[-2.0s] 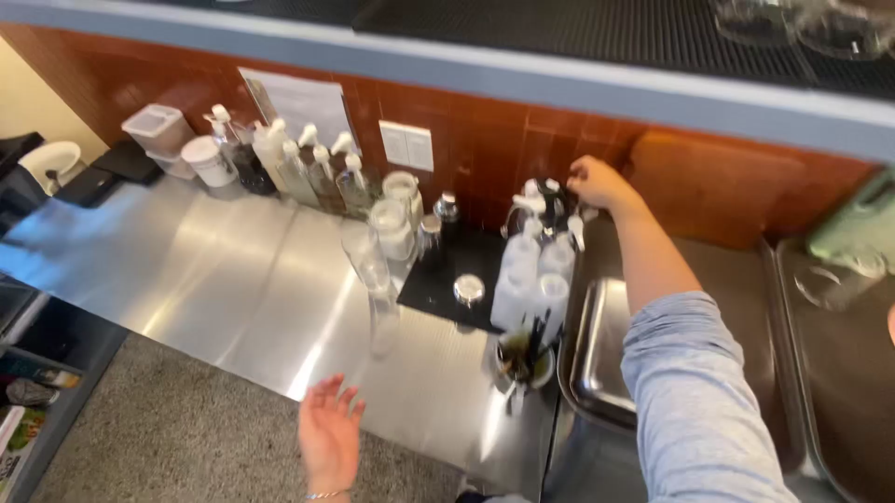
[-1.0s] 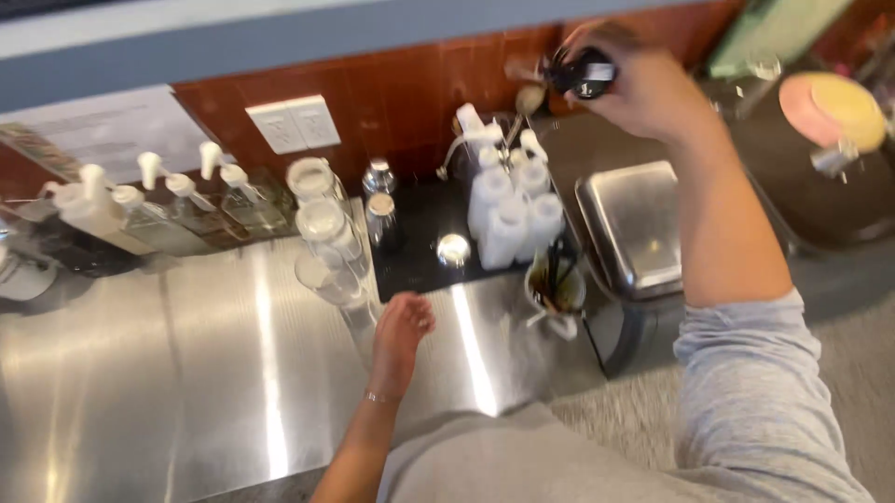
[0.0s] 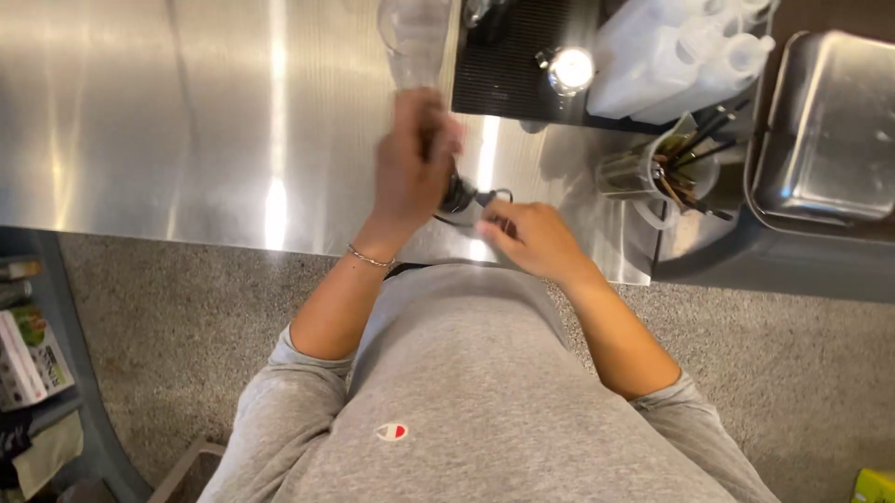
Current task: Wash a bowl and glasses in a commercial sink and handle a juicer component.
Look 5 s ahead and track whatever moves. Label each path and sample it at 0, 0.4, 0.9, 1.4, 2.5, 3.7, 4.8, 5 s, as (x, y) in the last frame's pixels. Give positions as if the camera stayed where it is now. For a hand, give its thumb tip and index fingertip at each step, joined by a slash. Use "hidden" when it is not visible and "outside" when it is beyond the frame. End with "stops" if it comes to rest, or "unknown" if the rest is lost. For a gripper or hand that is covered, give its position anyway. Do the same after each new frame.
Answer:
black corded milk frother: (441, 175) (364, 215) (402, 211) (361, 177) (484, 195) (483, 159) (177, 156) (6, 204)
clear plastic tube cover: (414, 73) (298, 101) (231, 137) (43, 169) (243, 69) outside outside outside
left hand: (458, 126)/(445, 103) (343, 131)/(345, 122) (301, 148)/(339, 127) (212, 159)/(254, 124) (257, 70)/(289, 55) outside (121, 140)/(153, 125) outside
right hand: (475, 230)/(484, 227) (511, 212)/(504, 211) (493, 163)/(442, 161) (469, 227)/(465, 220) (465, 214)/(469, 206) (475, 165)/(475, 161) (514, 185)/(526, 191) (520, 215)/(542, 215)

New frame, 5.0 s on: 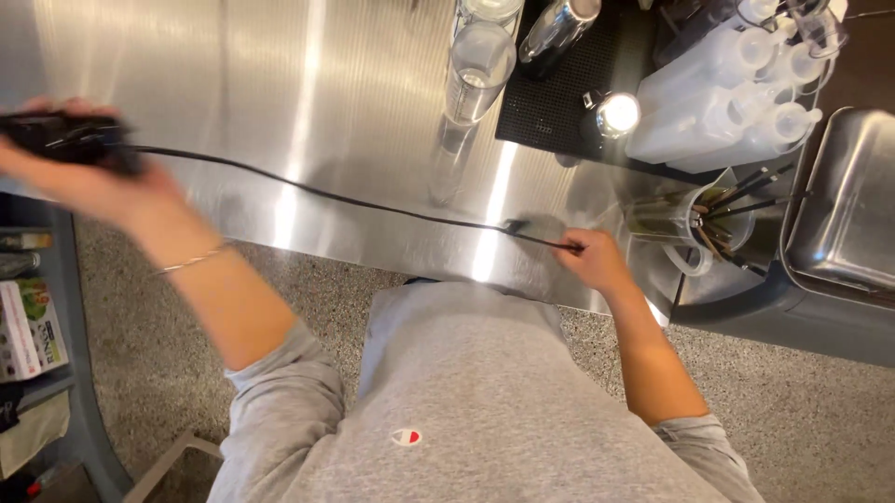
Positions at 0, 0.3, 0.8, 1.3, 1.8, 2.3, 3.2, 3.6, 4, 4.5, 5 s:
black corded milk frother: (67, 140) (304, 204) (406, 229) (307, 185) (456, 203) (457, 150) (490, 83) (486, 79) (439, 93) (359, 21) (378, 23)
tall clear drinking glass: (478, 70) (478, 70) (478, 70) (478, 70) (478, 70) (478, 70) (478, 70) (444, 70) (413, 98) (350, 36) (364, 52)
left hand: (0, 150)/(44, 121) (328, 177)/(318, 167) (430, 220)/(449, 202) (302, 152)/(319, 143) (453, 192)/(482, 161) (448, 131)/(471, 123) (467, 94)/(465, 96) (483, 131)/(448, 44) (454, 120)/(419, 59) (389, 58)/outside (387, 56)/outside
right hand: (546, 254)/(567, 259) (565, 236)/(579, 247) (544, 252)/(569, 264) (682, 230)/(648, 210) (797, 61)/(759, 60) outside/(553, 22) outside outside outside outside/(514, 3) (460, 87)/(462, 105)

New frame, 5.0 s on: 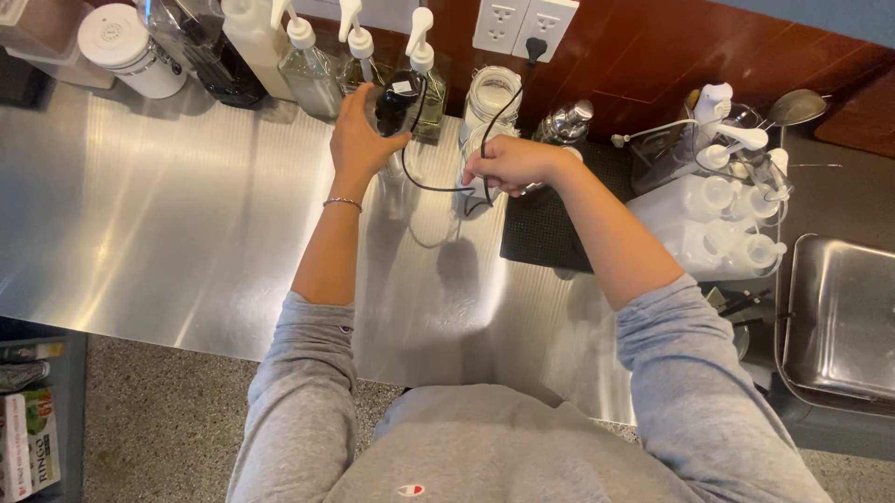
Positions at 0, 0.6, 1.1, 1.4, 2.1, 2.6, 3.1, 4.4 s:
black corded milk frother: (396, 103) (389, 91) (373, 103) (373, 103) (373, 103) hidden hidden hidden
tall clear drinking glass: (390, 133) (384, 121) (378, 156) (378, 156) (378, 156) hidden hidden hidden
left hand: (407, 135)/(367, 81) (406, 139)/(361, 78) (402, 186)/(336, 140) (440, 294)/(417, 265) outside outside outside (711, 414)/(701, 414)
right hand: (471, 169)/(469, 183) (485, 136)/(481, 128) (502, 217)/(514, 176) (525, 318)/(522, 292) outside/(466, 494) outside outside (721, 450)/(713, 437)

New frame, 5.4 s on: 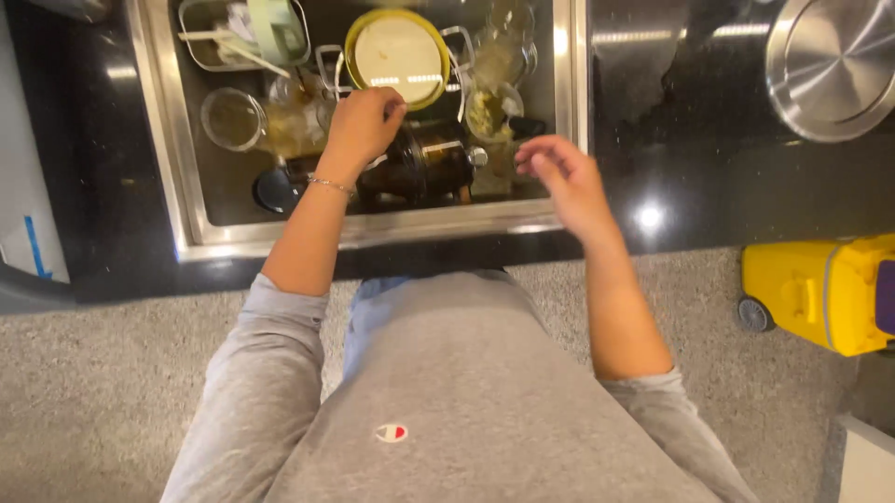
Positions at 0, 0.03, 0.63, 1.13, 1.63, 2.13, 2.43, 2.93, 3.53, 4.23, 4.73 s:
white ceramic bowl: (397, 59) (397, 59) (431, 74) (439, 79) (447, 41) (407, 67) (353, 59) (360, 64) (343, 64) (343, 62) (400, 68)
left hand: (407, 105)/(403, 105) (405, 99)/(400, 99) (413, 101)/(417, 89) (422, 101)/(422, 91) (425, 32)/(429, 42) (367, 61)/(389, 61) (307, 59)/(332, 48) (325, 74)/(340, 63) (332, 75)/(339, 92) (332, 67)/(344, 79) (389, 66)/(393, 74)
right hand: (534, 159)/(525, 152) (530, 157)/(520, 151) (524, 156)/(513, 148) (523, 157)/(512, 148) (529, 155)/(518, 146) (506, 118)/(501, 105) (493, 105)/(486, 94) (483, 85)/(473, 81) outside outside (436, 29)/(425, 12)

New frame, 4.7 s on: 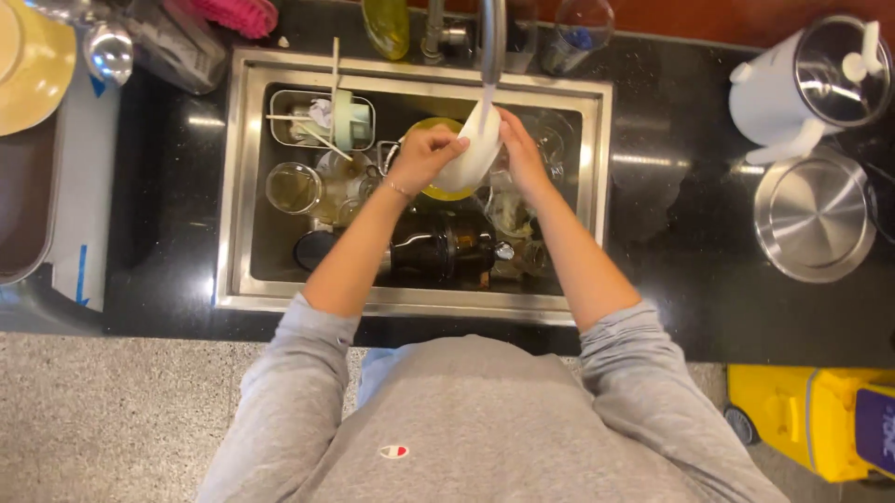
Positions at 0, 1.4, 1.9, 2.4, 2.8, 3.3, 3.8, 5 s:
white ceramic bowl: (471, 148) (495, 146) (481, 141) (508, 141) (485, 139) (457, 134) (518, 158) (399, 146)
left hand: (467, 145)/(465, 151) (507, 106)/(488, 104) (447, 98)/(469, 114) (497, 92)/(497, 92) (444, 103)/(457, 118) (409, 89)/(420, 122) (493, 141)/(491, 146) (390, 165)/(368, 139)
right hand: (504, 123)/(493, 109) (530, 108)/(515, 129) (495, 130)/(495, 142) (560, 122)/(531, 136) (543, 113)/(525, 111) (496, 103)/(477, 107) (521, 177)/(541, 170) (466, 128)/(462, 122)

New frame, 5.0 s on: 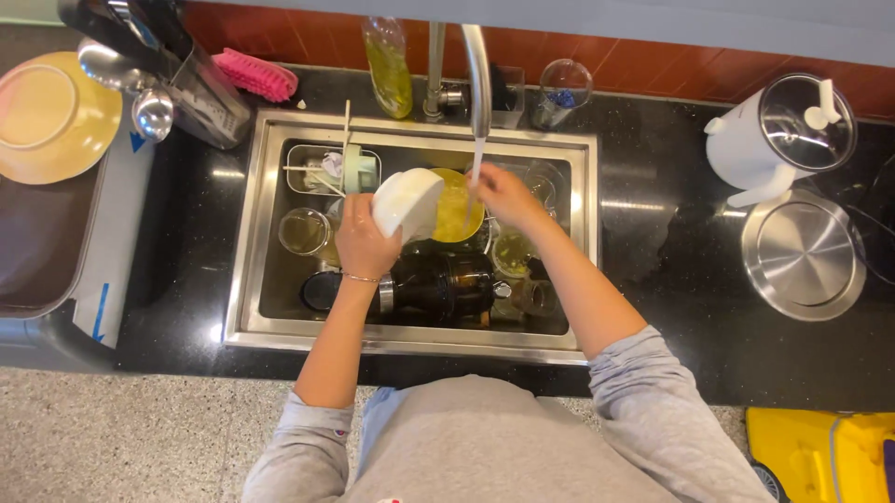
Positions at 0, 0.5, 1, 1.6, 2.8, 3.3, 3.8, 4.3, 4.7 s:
white ceramic bowl: (407, 204) (457, 180) (473, 183) (477, 179) (503, 184) (473, 178) (451, 193) stops
metal faucet handle: (459, 95) (459, 95) (459, 95) (459, 95) (459, 95) (459, 95) (455, 83) (444, 77) hidden
left hand: (398, 222)/(378, 199) (426, 171)/(422, 182) (451, 178)/(441, 177) (457, 164)/(441, 161) (502, 141)/(487, 116) (452, 79)/(456, 82) (443, 82)/(464, 85) (433, 68)/(454, 63) (467, 163)/(468, 167)
right hand: (469, 185)/(466, 179) (483, 200)/(478, 186) (494, 204)/(488, 201) (494, 193)/(496, 198) (493, 121)/(477, 116) (515, 157)/(501, 154) (457, 192)/(454, 186) (481, 180)/(472, 183) (497, 154)/(485, 165)

